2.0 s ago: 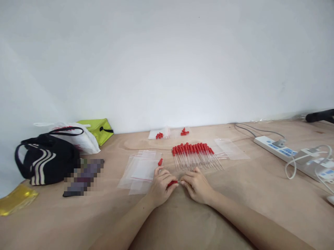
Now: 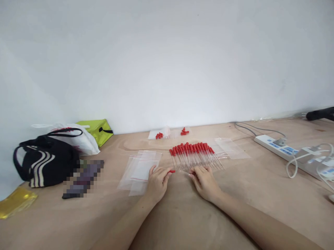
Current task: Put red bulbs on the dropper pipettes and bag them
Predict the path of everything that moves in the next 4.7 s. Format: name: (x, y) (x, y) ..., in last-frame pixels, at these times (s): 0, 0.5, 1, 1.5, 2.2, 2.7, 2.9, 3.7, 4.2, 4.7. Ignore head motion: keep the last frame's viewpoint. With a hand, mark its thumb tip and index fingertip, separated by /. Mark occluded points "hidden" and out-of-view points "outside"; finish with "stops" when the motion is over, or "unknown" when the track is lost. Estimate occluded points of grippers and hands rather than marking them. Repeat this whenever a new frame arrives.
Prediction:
red rubber bulb: (172, 172) (173, 172) (173, 177) (173, 180) (173, 179) (171, 157) (171, 153) (167, 153) (164, 154) (164, 154)
clear glass pipette tube: (187, 174) (184, 174) (183, 178) (183, 179) (182, 179) (181, 163) (176, 160) (169, 164) stops
left hand: (169, 173)/(173, 170) (172, 174)/(175, 174) (174, 178)/(177, 180) (177, 181)/(177, 184) (178, 180)/(178, 182) (156, 168)/(152, 160) (157, 168)/(153, 161) (157, 169)/(153, 161) (152, 168)/(151, 162) (147, 164)/(150, 162)
right hand: (192, 175)/(191, 177) (188, 176)/(183, 176) (187, 178)/(184, 182) (188, 178)/(183, 180) (185, 179)/(179, 181) (186, 167)/(182, 165) (177, 159)/(176, 161) (168, 166)/(170, 161) (199, 191)/(192, 183) (196, 188)/(190, 182)

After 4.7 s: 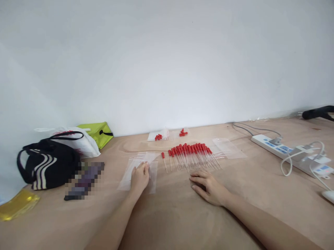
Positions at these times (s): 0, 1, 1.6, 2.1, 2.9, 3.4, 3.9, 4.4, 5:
red rubber bulb: (163, 155) (163, 155) (163, 155) (163, 155) (153, 164) (155, 171) (173, 184) (179, 184) (182, 184)
clear glass pipette tube: (165, 165) (165, 165) (165, 165) (165, 165) (162, 178) (167, 178) (186, 188) (192, 187) (194, 187)
clear zip bag: (147, 165) (194, 193) (190, 186) stops
left hand: (147, 165)/(150, 163) (179, 190)/(176, 177) (181, 181)/(178, 187) (164, 168)/(162, 172) (155, 162)/(154, 158) (157, 170)/(154, 168) (175, 186)/(178, 181) (177, 186)/(180, 186) (168, 173)/(167, 176)
right hand: (195, 187)/(189, 182) (192, 189)/(187, 186) (186, 200)/(182, 174) (187, 196)/(184, 173) (187, 196)/(184, 173) (187, 196)/(183, 174) (187, 196)/(183, 174) (194, 200)/(186, 177) (198, 199)/(189, 175)

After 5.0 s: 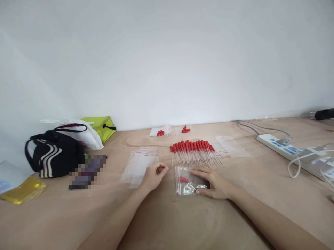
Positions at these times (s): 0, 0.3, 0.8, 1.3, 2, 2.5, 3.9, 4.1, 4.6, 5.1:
dropper pipette with red bulb: (172, 155) (172, 154) (168, 155) (165, 157) (163, 167) (172, 180) (180, 177) stops
clear zip bag: (192, 181) (191, 181) (191, 180) (192, 180) (189, 181) (187, 182) stops
dropper pipette with red bulb: hidden hidden (175, 155) (175, 155) (175, 155) (175, 155) (175, 155) (176, 153) (147, 160) (165, 180)
left hand: (168, 169)/(167, 171) (174, 156)/(169, 149) (170, 153)/(163, 148) (168, 154)/(168, 151) (164, 165)/(155, 163) (172, 182)/(165, 180) (177, 144)/(174, 146) (174, 141)/(173, 142) (141, 152)/(140, 154) (159, 174)/(158, 174)
right hand: (198, 195)/(189, 172) (196, 195)/(188, 173) (196, 195)/(188, 173) (197, 195)/(189, 174) (194, 196)/(186, 175) (191, 198)/(183, 176) (196, 194)/(189, 175) stops

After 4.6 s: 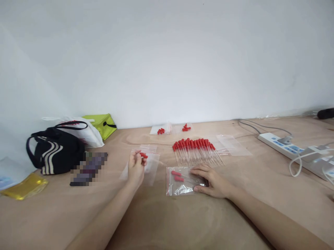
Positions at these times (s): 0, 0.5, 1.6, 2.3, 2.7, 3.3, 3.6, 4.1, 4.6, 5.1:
dropper pipette with red bulb: (148, 158) (165, 177) (180, 186) (180, 186) (180, 186) (180, 186) (180, 186) hidden hidden hidden
dropper pipette with red bulb: (175, 153) (175, 153) (175, 153) (175, 151) (166, 143) (154, 170) (163, 173) (173, 174) (180, 175) (180, 176)
left hand: (142, 151)/(141, 152) (159, 172)/(158, 172) (170, 187)/(166, 188) (179, 150)/(174, 146) (168, 143)/(166, 140) (154, 167)/(148, 164) (163, 173)/(158, 171) (167, 176)/(170, 174) (174, 178)/(175, 178) (161, 164)/(161, 164)

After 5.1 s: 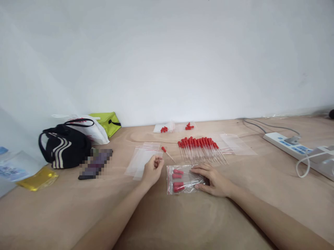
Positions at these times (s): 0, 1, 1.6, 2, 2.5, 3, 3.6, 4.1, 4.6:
clear zip bag: (186, 179) (186, 180) (186, 179) (187, 179) (187, 180) (183, 192) (161, 154) (162, 152) (162, 152)
dropper pipette with red bulb: (168, 153) (150, 171) (170, 178) (178, 179) (183, 179) hidden hidden hidden hidden
left hand: (164, 162)/(164, 162) (146, 163)/(142, 160) (165, 181)/(162, 179) (171, 181)/(172, 180) (169, 175)/(170, 179) (178, 191)/(171, 186) (161, 154)/(155, 155) (148, 156)/(144, 154) (135, 148)/(135, 149)
right hand: (197, 189)/(190, 172) (197, 189)/(190, 173) (197, 189)/(190, 173) (196, 189)/(189, 172) (197, 189)/(190, 172) (196, 198)/(187, 177) stops

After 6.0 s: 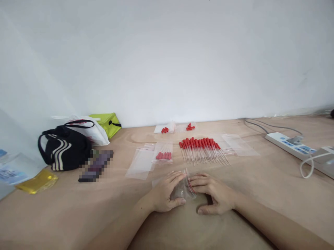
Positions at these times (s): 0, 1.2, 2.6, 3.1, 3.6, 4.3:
clear zip bag: (175, 185) (181, 180) (186, 178) stops
dropper pipette with red bulb: hidden (192, 146) (188, 176) (185, 180) stops
dropper pipette with red bulb: hidden hidden hidden hidden (187, 147) (207, 163)
left hand: (185, 204)/(188, 175) (177, 190)/(179, 173) (182, 186)/(184, 168) (176, 184)/(177, 180) (176, 186)/(172, 185) (177, 185)/(179, 172)
right hand: (201, 218)/(185, 193) (188, 137)/(188, 139) (198, 173)/(198, 174) (199, 156)/(197, 156) (185, 144)/(187, 141) (209, 160)/(213, 157)

